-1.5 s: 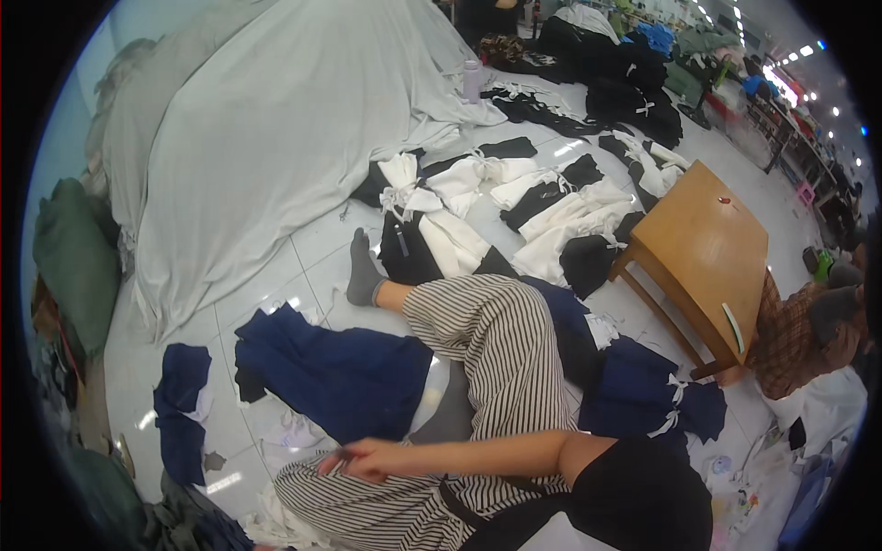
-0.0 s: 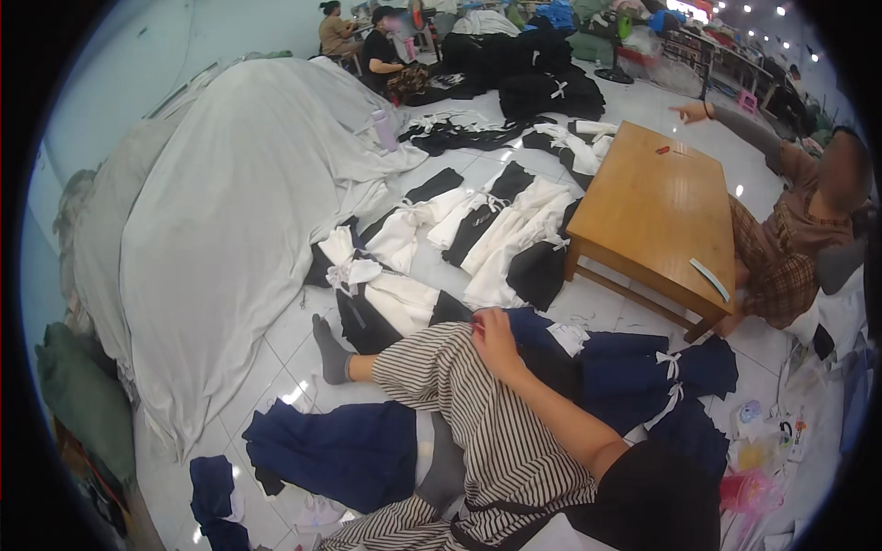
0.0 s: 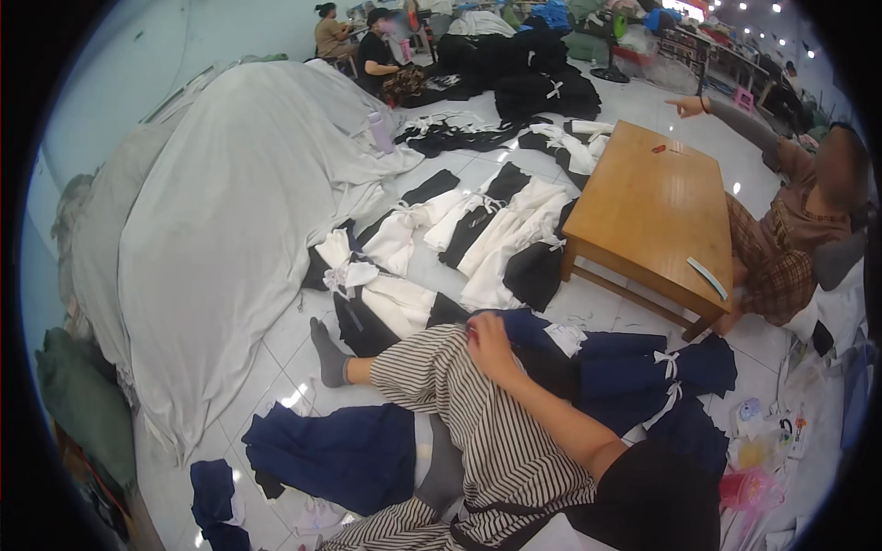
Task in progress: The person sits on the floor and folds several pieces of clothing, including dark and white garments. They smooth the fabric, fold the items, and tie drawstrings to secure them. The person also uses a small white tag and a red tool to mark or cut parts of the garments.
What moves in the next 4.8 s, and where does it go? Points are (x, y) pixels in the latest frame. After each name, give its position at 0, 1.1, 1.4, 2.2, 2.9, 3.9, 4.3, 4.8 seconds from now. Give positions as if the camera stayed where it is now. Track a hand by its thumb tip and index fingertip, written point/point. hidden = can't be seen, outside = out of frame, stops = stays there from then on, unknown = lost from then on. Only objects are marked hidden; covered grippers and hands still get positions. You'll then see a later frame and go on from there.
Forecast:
red thread snips: (471, 331) (402, 459) (412, 485) (421, 447) (451, 322) (583, 318) (588, 317) hidden
right hand: (470, 337)/(471, 323) (399, 456)/(394, 457) (412, 481)/(409, 480) (416, 446)/(416, 449) (441, 319)/(442, 326) (579, 325)/(583, 321) (588, 324)/(594, 305) (596, 337)/(606, 319)

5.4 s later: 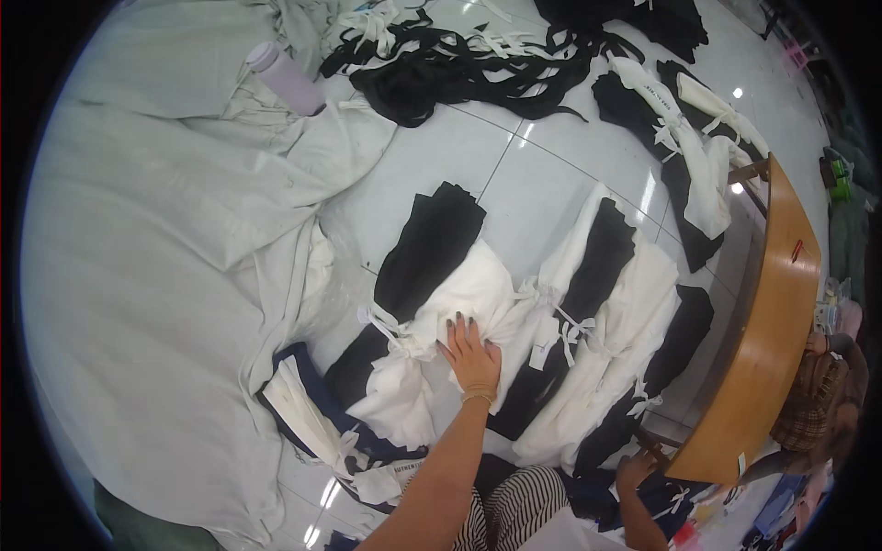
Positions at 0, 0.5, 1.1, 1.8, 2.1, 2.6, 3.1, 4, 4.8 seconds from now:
long narrow white fabric strip: hidden hidden hidden hidden hidden (473, 68) (473, 68) (528, 9) (462, 298)
long black fabric strip: (544, 105) (531, 106) (478, 150) stops
left hand: (487, 345)/(473, 322) (493, 354)/(477, 329) (493, 357)/(476, 333) (495, 362)/(477, 338) (494, 362)/(476, 338) (493, 361)/(476, 336) (494, 362)/(476, 338) (493, 357)/(476, 332) (490, 327)/(472, 305)
right hand: (627, 456)/(643, 443) (511, 138)/(516, 127) (511, 145)/(516, 134) (487, 62)/(506, 60) (576, 61)/(561, 46) (488, 60)/(486, 65) (477, 42)/(482, 47) (554, 23)/(548, 26) (500, 497)/(492, 488)

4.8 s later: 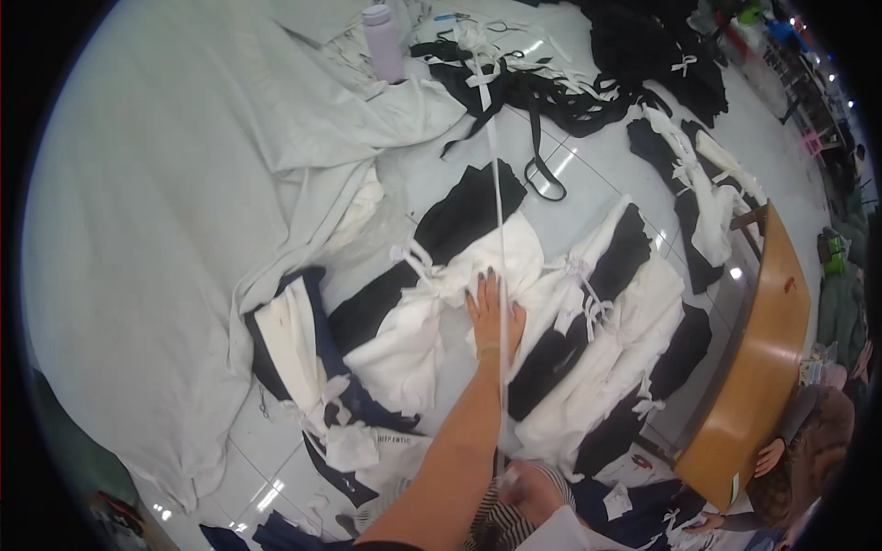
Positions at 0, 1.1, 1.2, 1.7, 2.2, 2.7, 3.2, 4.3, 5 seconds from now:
red thread snips: (641, 461) (641, 461) (641, 461) (641, 461) (641, 461) (641, 461) hidden outside outside
long narrow white fabric strip: (500, 262) hidden hidden hidden outside outside outside outside outside
right hand: (498, 484)/(486, 477) outside outside outside outside outside (653, 419)/(666, 414) outside outside

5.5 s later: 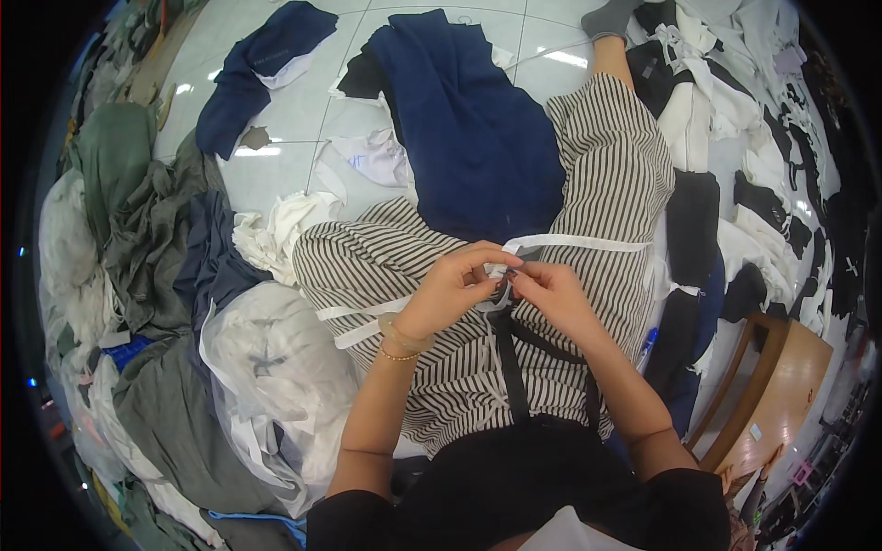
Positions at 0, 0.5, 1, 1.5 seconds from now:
red thread snips: (515, 278) (518, 280) (523, 291) (539, 314)
long narrow white fabric strip: (515, 248) (514, 250) (525, 256) (522, 272)
left hand: (498, 286)/(516, 264) (498, 292)/(519, 265) (512, 300)/(531, 278) (510, 296)/(512, 290)
right hand: (513, 276)/(519, 293) (518, 285)/(515, 292) (522, 291)/(521, 302) (529, 291)/(531, 324)

